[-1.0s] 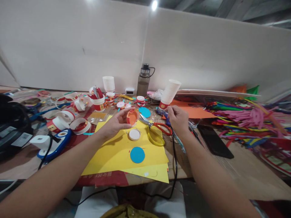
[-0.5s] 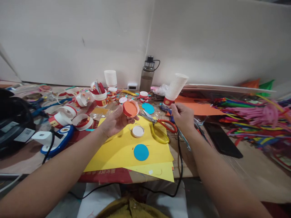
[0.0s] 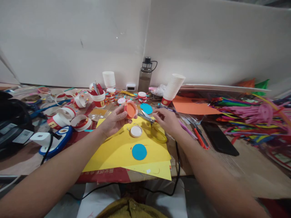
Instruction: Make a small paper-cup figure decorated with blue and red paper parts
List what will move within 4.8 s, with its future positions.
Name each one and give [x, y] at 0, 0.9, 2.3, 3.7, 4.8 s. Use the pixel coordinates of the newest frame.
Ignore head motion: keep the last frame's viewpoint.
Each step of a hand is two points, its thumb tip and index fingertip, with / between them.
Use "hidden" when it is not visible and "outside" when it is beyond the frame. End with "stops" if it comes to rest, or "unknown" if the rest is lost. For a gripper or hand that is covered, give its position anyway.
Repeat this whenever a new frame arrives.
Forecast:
red paper-cup base with orange disc: [130, 110] [132, 111] [136, 120] [137, 121] [137, 123]
white paper-cup bottom: [136, 131] [144, 117] [140, 120] [139, 121] [139, 124]
left hand: [128, 112]/[133, 105] [132, 118]/[133, 103] [136, 129]/[140, 110] [142, 123]/[143, 122] [143, 124]/[144, 125]
right hand: [154, 115]/[153, 113] [145, 124]/[145, 111] [145, 126]/[142, 116] [141, 125]/[143, 116] [146, 122]/[147, 125]

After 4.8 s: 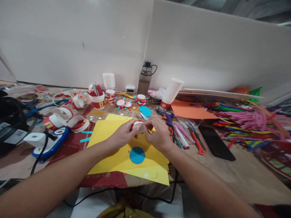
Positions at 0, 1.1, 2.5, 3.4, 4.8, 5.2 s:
red paper-cup base with orange disc: [136, 125] [132, 122] [124, 112] [124, 115] [129, 119] [130, 119]
white paper-cup bottom: [138, 127] [133, 123] [125, 111] [125, 113] [131, 119] [132, 120]
translucent pen with red ends: [176, 136] [176, 136] [159, 125] [150, 127] [155, 127] [158, 127]
left hand: [142, 127]/[143, 128] [135, 122]/[137, 119] [125, 111]/[124, 110] [125, 114]/[126, 111] [132, 122]/[134, 114] [134, 123]/[136, 116]
right hand: [145, 125]/[146, 128] [182, 118]/[182, 120] [161, 117]/[156, 112] [138, 120]/[137, 117] [141, 120]/[142, 117] [143, 120]/[141, 118]

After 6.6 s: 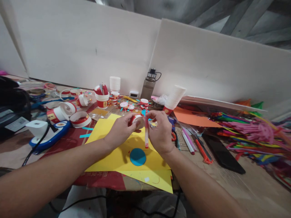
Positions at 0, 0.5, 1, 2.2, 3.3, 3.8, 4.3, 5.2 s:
translucent pen with red ends: [146, 130] [145, 132] [144, 136] [146, 120] [146, 120] [147, 122] [147, 123] [164, 122]
right hand: [147, 118]/[146, 117] [147, 119]/[145, 118] [144, 119]/[143, 122] [143, 121]/[147, 125] [145, 120]/[146, 123] [144, 121]/[147, 125] [143, 121]/[146, 124] [152, 113]/[149, 114]

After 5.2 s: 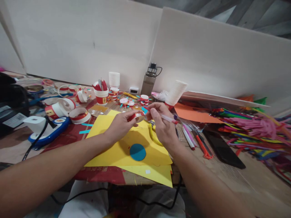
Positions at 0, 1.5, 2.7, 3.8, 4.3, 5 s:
translucent pen with red ends: [165, 117] [151, 131] [170, 116] [167, 116] [165, 113] [164, 117]
left hand: [143, 117]/[143, 112] [145, 119]/[146, 117] [141, 116]/[143, 112] [139, 118]/[142, 115] [138, 119]/[142, 115] [142, 121]/[144, 118]
right hand: [152, 108]/[149, 110] [143, 118]/[142, 120] [150, 110]/[148, 111] [147, 113]/[147, 115] [147, 113]/[147, 117] [145, 115]/[144, 118]

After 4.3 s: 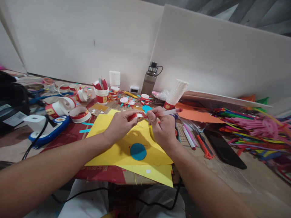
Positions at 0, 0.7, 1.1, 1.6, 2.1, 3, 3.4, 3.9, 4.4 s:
red paper-cup base with orange disc: [139, 116] [138, 119] [138, 119] [139, 117] [136, 107] [141, 118] [140, 118] [139, 116] [138, 116]
white paper-cup bottom: [140, 118] [140, 120] [140, 120] [140, 120] [135, 109] [141, 120] stops
translucent pen with red ends: [166, 113] [165, 117] [164, 117] [169, 119] [155, 120] [157, 120] [153, 124] [169, 121] [173, 112]
left hand: [139, 118]/[142, 114] [143, 120]/[145, 117] [142, 121]/[145, 117] [142, 118]/[145, 115] [134, 105]/[135, 103] [143, 122]/[141, 120] [144, 119]/[142, 118] [142, 117]/[137, 116] [141, 116]/[137, 115]
right hand: [147, 112]/[147, 117] [146, 114]/[145, 118] [145, 114]/[144, 118] [150, 112]/[147, 114] [139, 115]/[141, 109] [145, 119]/[146, 111] [142, 121]/[141, 114] [156, 108]/[151, 106] [156, 108]/[151, 113]

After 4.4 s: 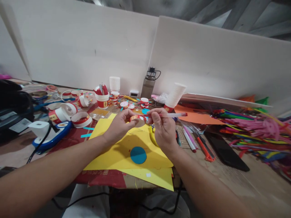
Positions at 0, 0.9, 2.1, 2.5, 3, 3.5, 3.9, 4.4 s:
white paper-cup bottom: [139, 122] [139, 124] [139, 125] [139, 124] [139, 123] [139, 123] [139, 123] [133, 121]
right hand: [154, 112]/[149, 116] [150, 114]/[146, 118] [150, 115]/[148, 119] [150, 115]/[147, 120] [154, 113]/[151, 118] [153, 113]/[150, 119] [155, 112]/[151, 120] [162, 113]/[158, 111]

